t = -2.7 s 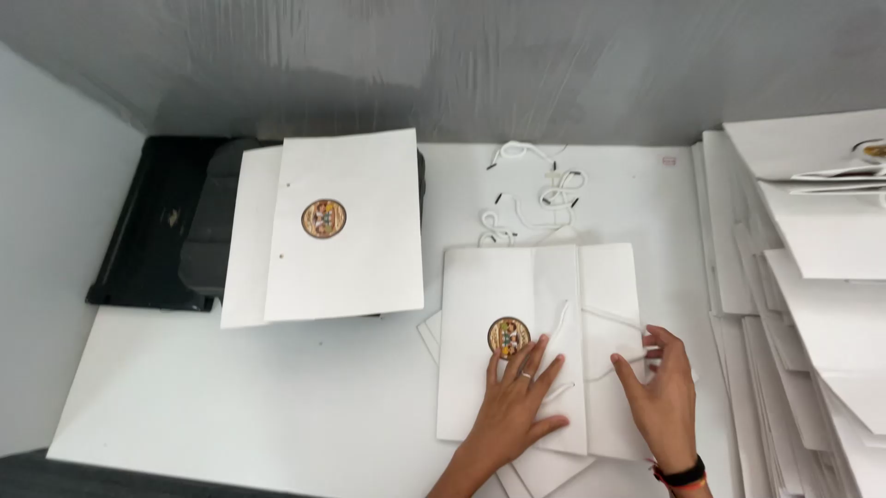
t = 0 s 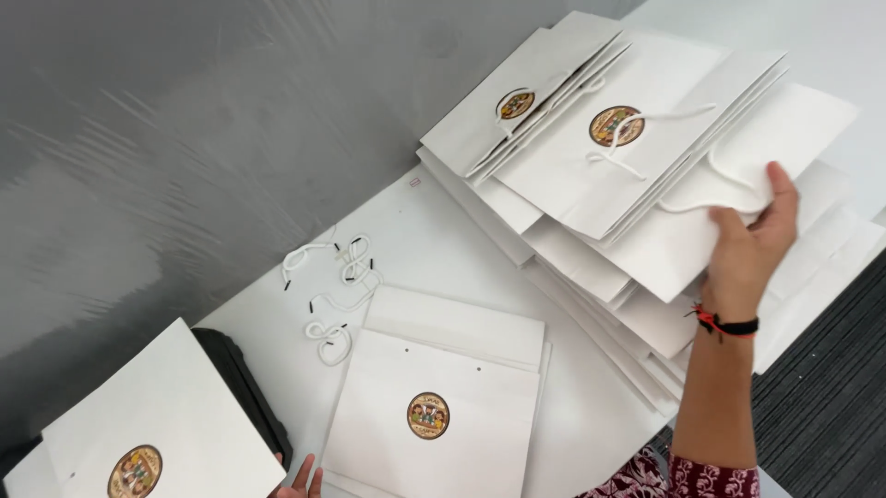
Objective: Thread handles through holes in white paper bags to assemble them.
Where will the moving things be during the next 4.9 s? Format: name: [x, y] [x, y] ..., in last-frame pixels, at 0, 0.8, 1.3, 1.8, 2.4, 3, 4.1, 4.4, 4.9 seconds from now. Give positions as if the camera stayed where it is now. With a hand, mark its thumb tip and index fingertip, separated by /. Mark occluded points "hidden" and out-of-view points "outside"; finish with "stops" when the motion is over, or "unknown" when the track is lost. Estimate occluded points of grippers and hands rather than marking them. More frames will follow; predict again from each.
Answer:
white paper bag with round logo: [145, 436] outside [354, 447] [396, 445] [400, 444] [407, 423] stops
white cord handle with black tips: [330, 339] [330, 339] [330, 339] [330, 339] [366, 316] [428, 383] [400, 384] [402, 387] [411, 380]
left hand: [260, 477]/[272, 459] outside/[300, 482] [489, 491]/[500, 474] [366, 484]/[330, 467] [363, 472]/[335, 452] [351, 451]/[326, 427] [354, 442]/[351, 425] stops
right hand: [720, 199]/[775, 157] [394, 443]/[379, 411] [419, 389]/[408, 338] [331, 372]/[313, 355] [326, 351]/[322, 347] [401, 403]/[384, 393] [361, 419]/[342, 421] [371, 414]/[351, 428] [367, 421]/[357, 429]

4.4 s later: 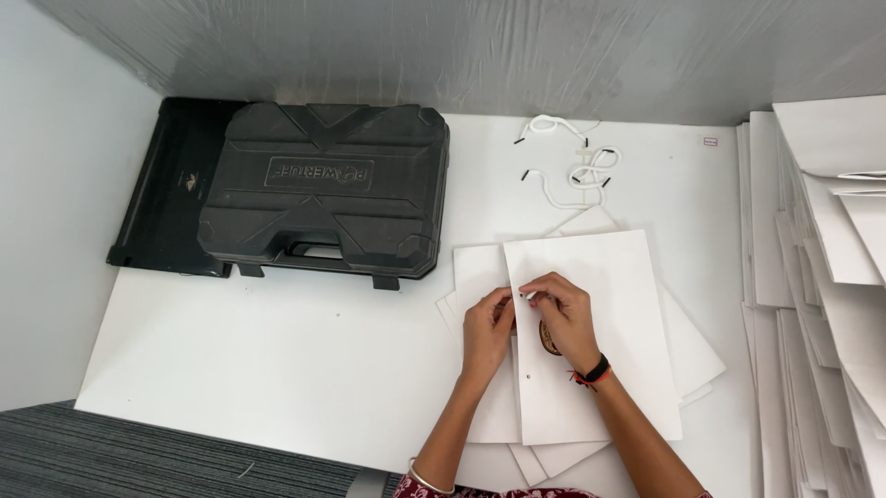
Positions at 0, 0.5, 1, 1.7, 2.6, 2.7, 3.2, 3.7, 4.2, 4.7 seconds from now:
white cord handle with black tips: [533, 296] [544, 298] [548, 299] [548, 299] [551, 293] [549, 289] [571, 304] [566, 307] stops
left hand: [514, 301]/[522, 291] [512, 301]/[520, 291] [515, 302]/[523, 292] [517, 304]/[524, 294] [488, 331]/[499, 343] [501, 346]/[505, 344] [512, 376]/[522, 361] [519, 382]/[524, 370] stops
right hand: [543, 298]/[523, 291] [534, 299]/[525, 296] [544, 304]/[527, 293] [526, 297]/[528, 294] [579, 268]/[557, 274] [578, 267]/[556, 272] [562, 354]/[556, 338] [578, 349]/[574, 334] [575, 361]/[574, 346] [596, 362]/[580, 346]

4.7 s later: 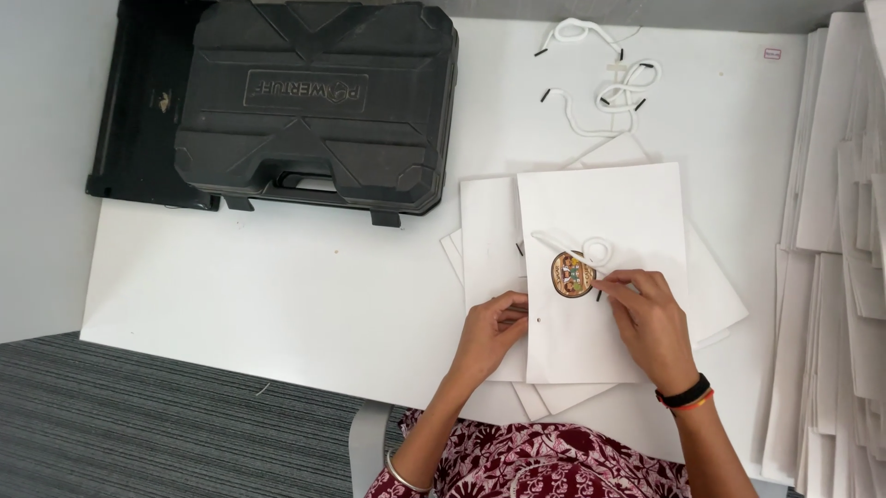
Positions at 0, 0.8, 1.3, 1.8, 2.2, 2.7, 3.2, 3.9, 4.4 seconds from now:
white paper bag with round logo: [576, 275] [579, 279] [579, 274] [581, 271] [585, 270] [580, 272] [597, 263] [614, 287] [566, 257]
white cord handle with black tips: [590, 252] [595, 253] [575, 276] [569, 277] [569, 279] [563, 279] [577, 270] [611, 279] [581, 251]
left hand: [533, 321]/[537, 305] [530, 320]/[536, 303] [533, 317]/[539, 298] [535, 312]/[539, 299] [534, 317]/[539, 312] [530, 312]/[524, 310] [541, 318]/[560, 291] [595, 342]/[604, 314] [564, 298]/[569, 296]
right hand: [617, 299]/[600, 283] [617, 292]/[615, 286] [577, 313]/[571, 301] [554, 322]/[550, 311] [547, 321]/[553, 318] [544, 328]/[559, 313] [585, 339]/[577, 283] [697, 296]/[643, 265] [635, 242]/[620, 207]

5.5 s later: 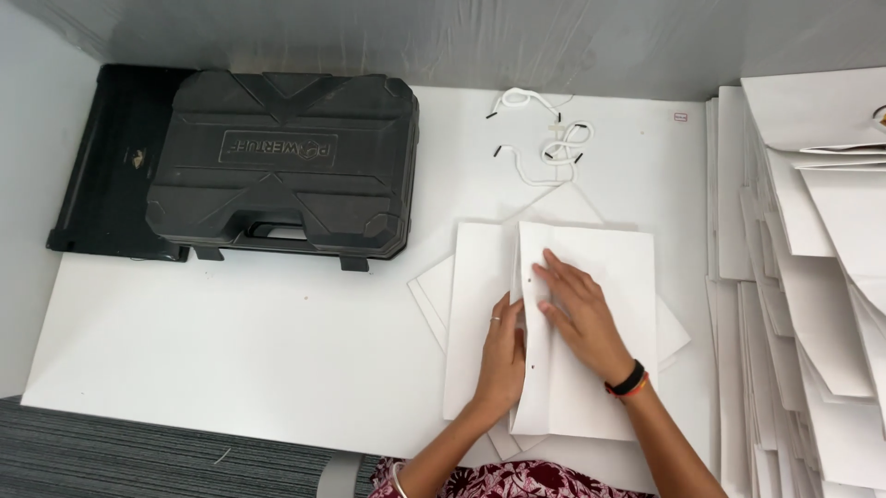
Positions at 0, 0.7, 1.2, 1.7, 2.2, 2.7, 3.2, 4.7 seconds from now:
white paper bag with round logo: [554, 329] [546, 314] [546, 309] [557, 303] [555, 303] [556, 305] stops
white cord handle with black tips: [566, 144] [566, 144] [559, 137] [580, 249] [581, 257] [577, 255] [604, 295] [565, 356]
left hand: [518, 329]/[527, 294] [524, 316]/[516, 280] [506, 311]/[518, 283] [525, 344]/[526, 343] [541, 359]/[535, 341] [539, 355]/[532, 351] [523, 361]/[510, 362] [514, 273]/[515, 247]
right hand: [543, 301]/[539, 265] [563, 194]/[553, 180] [583, 154]/[581, 153] [559, 327]/[557, 315] [547, 345]/[546, 341] [539, 346]/[539, 347] [605, 256]/[593, 250] [542, 259]/[533, 246]

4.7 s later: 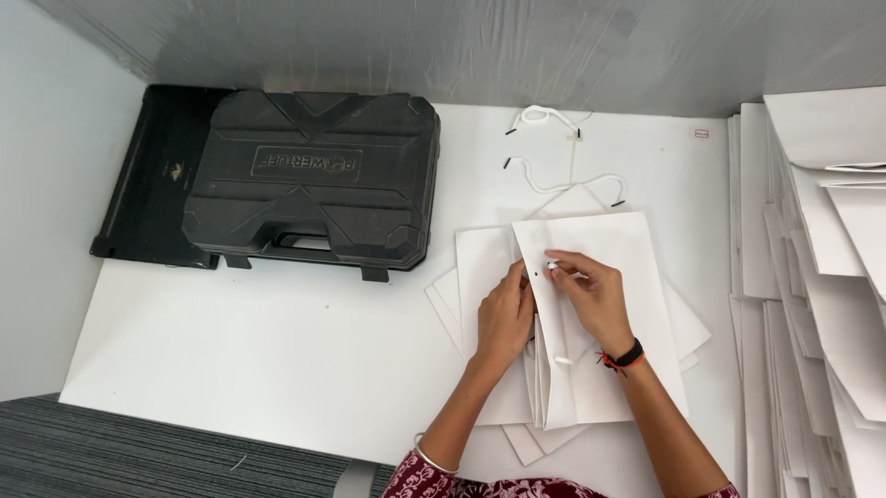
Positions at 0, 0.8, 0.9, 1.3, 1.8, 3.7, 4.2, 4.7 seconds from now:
white cord handle with black tips: [570, 357] [574, 358] [574, 358] [572, 364] [589, 308] hidden hidden hidden
left hand: [527, 285]/[529, 259] [534, 286]/[541, 273] [534, 286]/[542, 273] [532, 287]/[537, 291] [536, 297]/[541, 289] [522, 262]/[518, 227] outside/[797, 181] [568, 322]/[564, 278]
right hand: [556, 271]/[547, 257] [548, 277]/[544, 275] [551, 279]/[546, 275] [555, 277]/[544, 272] [642, 293]/[660, 275] unknown

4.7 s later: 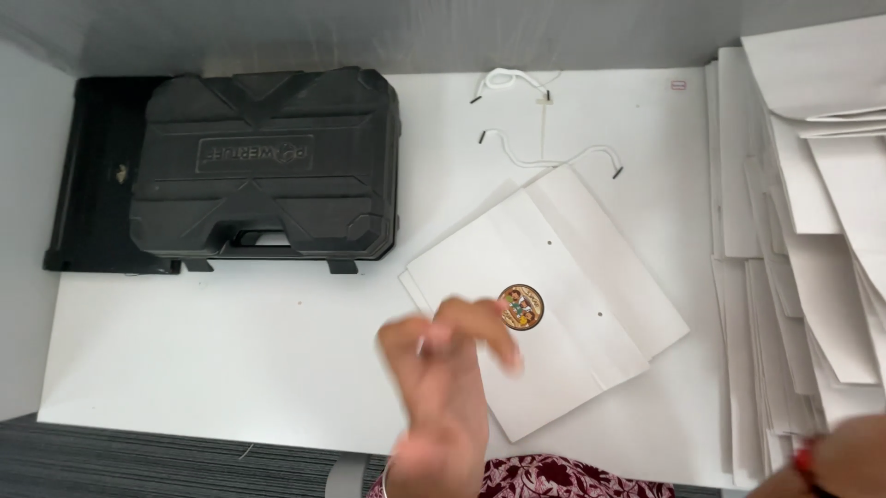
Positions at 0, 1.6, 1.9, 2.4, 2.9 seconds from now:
white paper bag with round logo: [543, 302] [543, 302] [536, 312] [529, 319] [519, 340]
white cord handle with black tips: [548, 163] [493, 174] [753, 279] [605, 324] [587, 322]

